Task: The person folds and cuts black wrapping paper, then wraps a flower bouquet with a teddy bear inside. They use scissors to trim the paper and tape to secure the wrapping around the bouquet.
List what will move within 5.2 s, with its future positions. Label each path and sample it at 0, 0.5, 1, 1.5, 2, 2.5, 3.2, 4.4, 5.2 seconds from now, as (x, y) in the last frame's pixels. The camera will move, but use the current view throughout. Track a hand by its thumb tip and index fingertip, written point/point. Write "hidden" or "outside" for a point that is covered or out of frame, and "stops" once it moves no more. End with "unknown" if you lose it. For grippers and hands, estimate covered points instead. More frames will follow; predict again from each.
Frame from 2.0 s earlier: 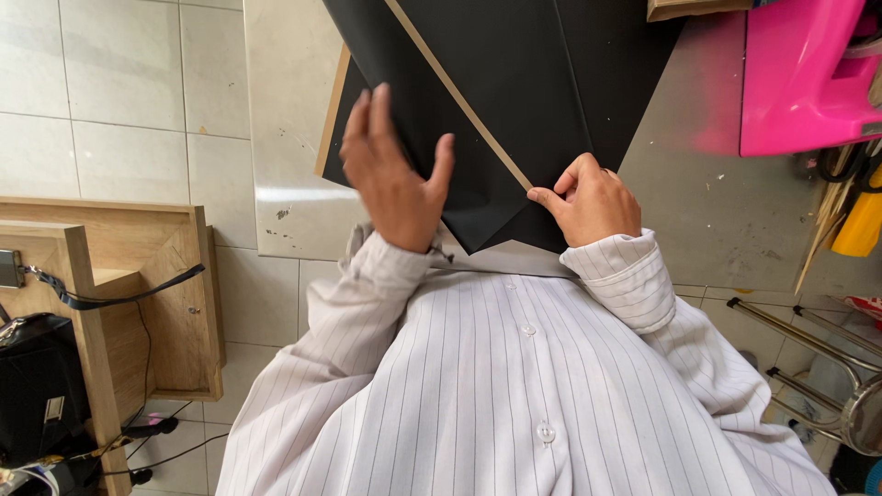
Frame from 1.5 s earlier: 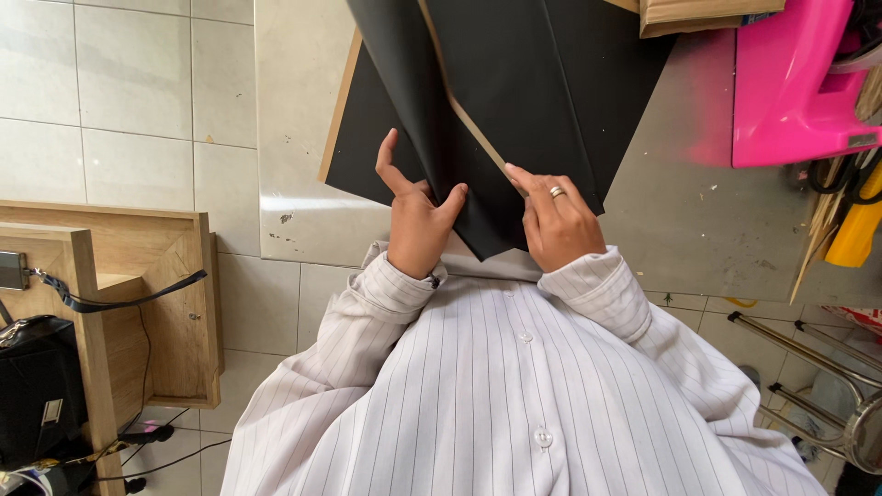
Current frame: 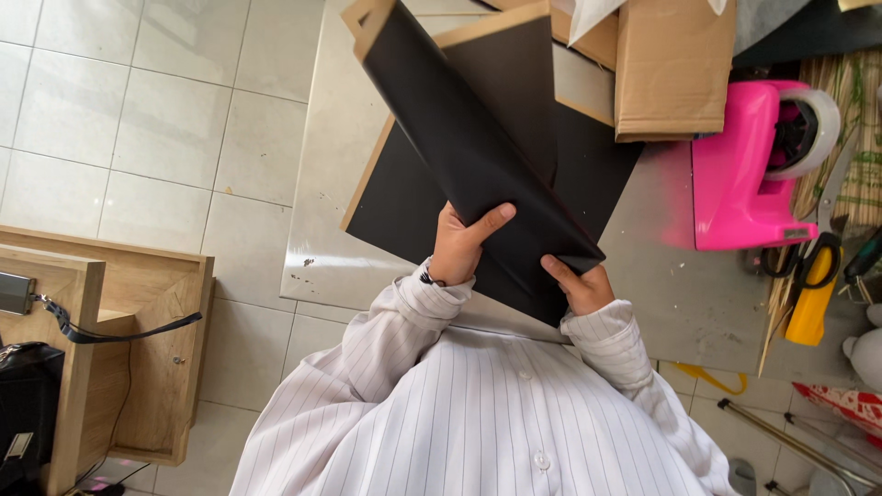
folded black wrapping paper with gold edge: (485, 152) (491, 167) (490, 190) (547, 235) (528, 283) (510, 257) (519, 245) (511, 242) (513, 239)
left hand: (511, 215)/(492, 178) (520, 235)/(509, 203) (453, 172)/(432, 149) (236, 180)/(307, 98) (552, 282)/(579, 219) (551, 239)/(561, 187) (557, 249)/(586, 220) (549, 258)/(578, 229) (556, 256)/(581, 222)
right hand: (543, 258)/(540, 249) (549, 269)/(563, 250) (559, 281)/(576, 280) (643, 242)/(647, 256) (561, 293)/(596, 306) (570, 263)/(565, 249) (540, 288)/(556, 245) (829, 230)/(824, 244) (568, 241)/(571, 231)

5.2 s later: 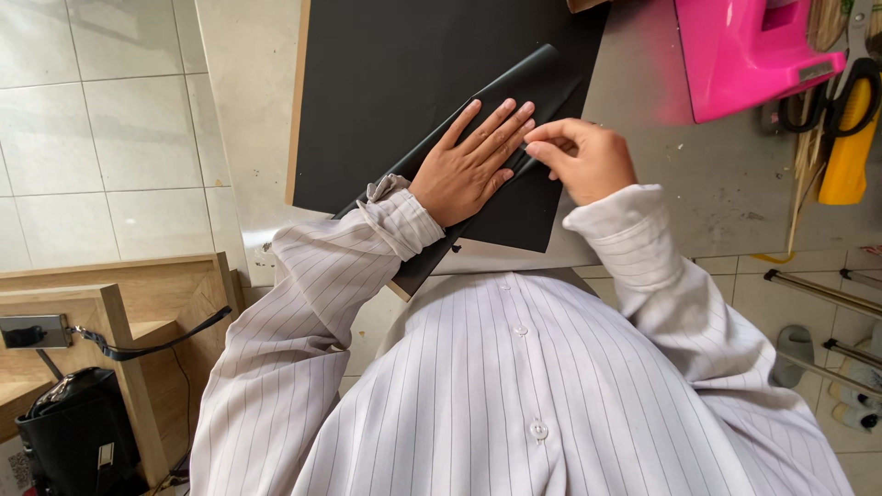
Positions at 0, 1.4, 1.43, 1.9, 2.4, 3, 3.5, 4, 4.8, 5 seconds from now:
folded black wrapping paper with gold edge: (466, 168) (457, 172) (460, 173) (453, 180) (461, 176) stops
left hand: (518, 175)/(537, 127) (512, 179)/(537, 135) (513, 179)/(537, 135) (513, 183)/(536, 139) (518, 182)/(536, 133) (520, 176)/(537, 126) (516, 176)/(537, 130) (516, 180)/(551, 150) stops
right hand: (531, 153)/(533, 141) (845, 71)/(842, 54) (835, 63)/(831, 47) (838, 62)/(837, 87) (667, 167)/(661, 168) (543, 138)/(559, 96) (776, 53)/(781, 47) unknown

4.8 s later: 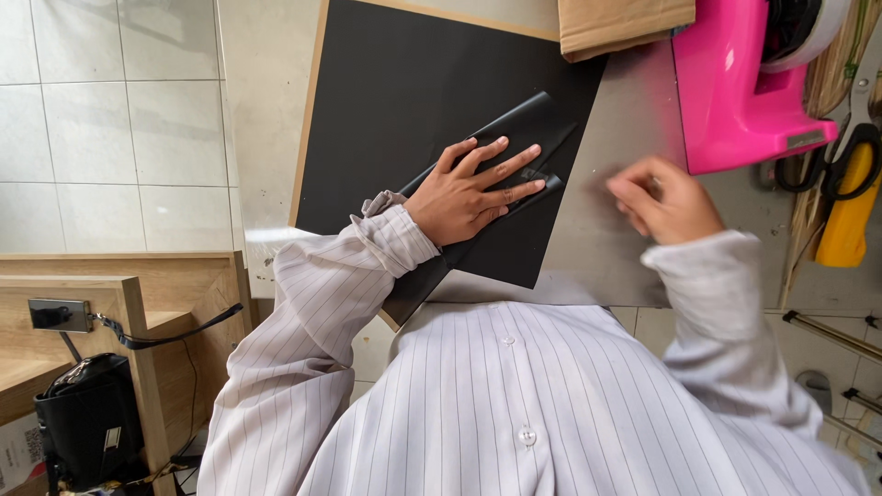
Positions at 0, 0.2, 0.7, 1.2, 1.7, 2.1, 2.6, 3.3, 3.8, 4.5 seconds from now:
folded black wrapping paper with gold edge: (458, 204) (459, 205) (458, 204) (460, 205) (406, 174) (387, 179) (367, 180) (386, 108) (315, 58) (306, 50)
flower bouquet with teddy bear and cardboard base: (624, 25) (624, 25) (624, 25) (624, 25) (624, 25) (624, 25) outside outside (513, 99) (499, 106)
left hand: (511, 212)/(544, 191) (512, 214)/(546, 191) (511, 213)/(545, 191) (511, 220)/(539, 182) (312, 222)/(262, 183) (424, 230)/(432, 214) (418, 227)/(417, 217) (438, 152)/(435, 142) (464, 175)/(458, 162) (486, 210)/(490, 197)
right hand: (614, 192)/(621, 197) (541, 169)/(550, 165) (559, 173)/(597, 162) (536, 223)/(534, 181) (510, 211)/(541, 214) (477, 226)/(490, 233) outside (642, 76)/(678, 15) (549, 203)/(578, 147) (537, 202)/(571, 157)

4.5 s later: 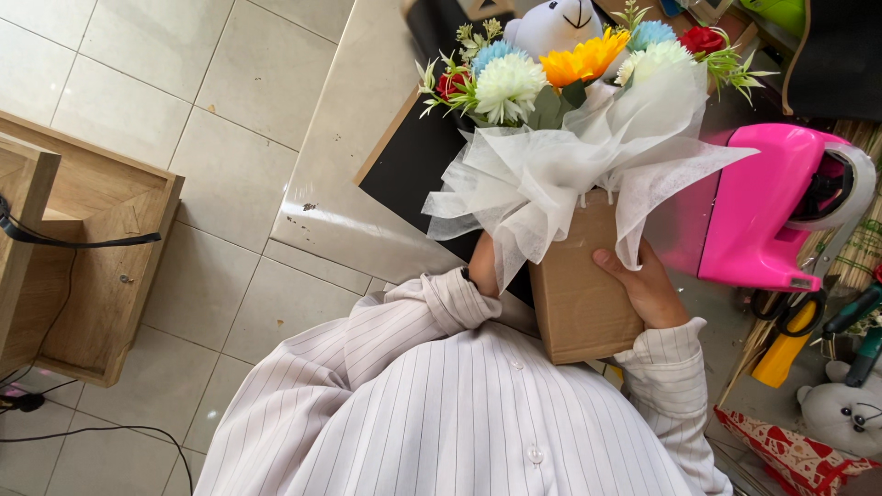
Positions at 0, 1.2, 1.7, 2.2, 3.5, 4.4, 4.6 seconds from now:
folded black wrapping paper with gold edge: (444, 34) outside (875, 224) (744, 261) (869, 59) (861, 177) (739, 224)
flower bouquet with teddy bear and cardboard base: (586, 165) (682, 144) (662, 76) (599, 117) (567, 106) (617, 90) (626, 55)
left hand: (537, 246)/(540, 236) (539, 192)/(493, 260) (600, 118)/(628, 88) (552, 119)/(581, 117) (502, 67)/outside (568, 92)/(595, 26) (569, 52)/(617, 57)
right hand: (593, 257)/(618, 231) (625, 254)/(651, 219) outside outside/(878, 363) unknown

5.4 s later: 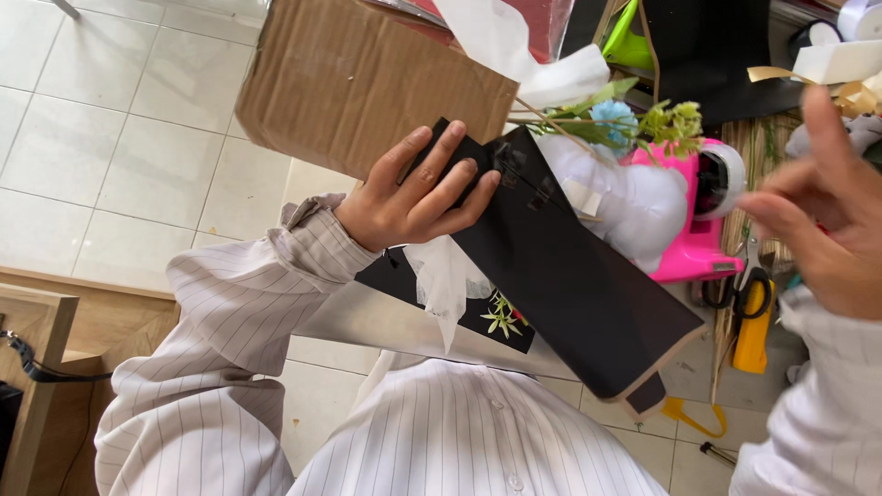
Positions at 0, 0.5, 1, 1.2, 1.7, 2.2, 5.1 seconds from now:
folded black wrapping paper with gold edge: (565, 276) (562, 289) (561, 274) (546, 257) (546, 248) (563, 266) (682, 10)
flower bouquet with teddy bear and cardboard base: (489, 145) (483, 157) (484, 143) (471, 140) (477, 137) (502, 149) (647, 225)
left hand: (485, 183)/(497, 180) (511, 219)/(525, 204) (499, 214)/(506, 194) (483, 185)/(491, 181) (479, 182)/(484, 174) (496, 200)/(508, 189) (533, 211)/(532, 183)
right hand: (741, 215)/(774, 131) (518, 194)/(481, 95) (528, 169)/outside (647, 81)/(699, 1) (734, 251)/(736, 259) (737, 299)/(727, 298) (583, 266)/(613, 278)

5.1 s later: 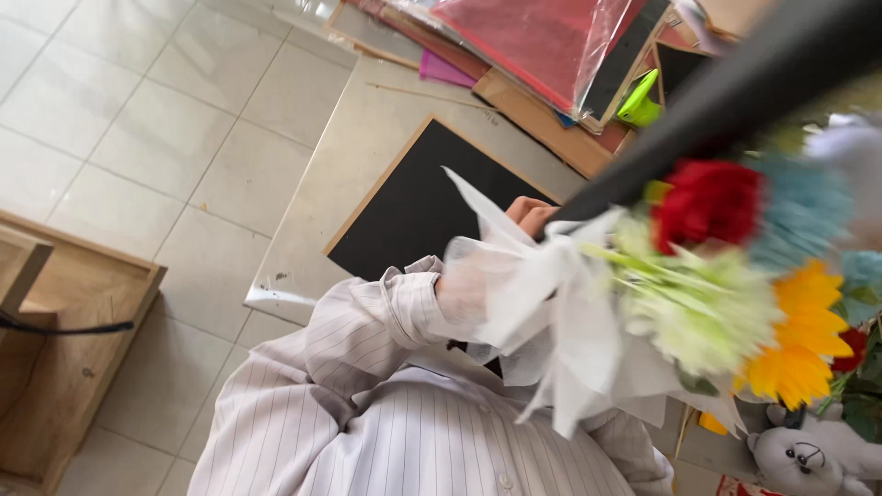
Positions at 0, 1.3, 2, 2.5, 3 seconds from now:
folded black wrapping paper with gold edge: (737, 96) (595, 113) (585, 98) (692, 100) (646, 250)
flower bouquet with teddy bear and cardboard base: (661, 282) (650, 253) (627, 251) (612, 305) (462, 197)
left hand: (565, 250)/(566, 224) (521, 231)/(513, 241) (538, 285)/(545, 244) (546, 254)/(552, 212) (467, 217)/(474, 206)
right hand: (586, 311)/(615, 327) (507, 243)/(525, 234) (551, 59)/(564, 58) unknown

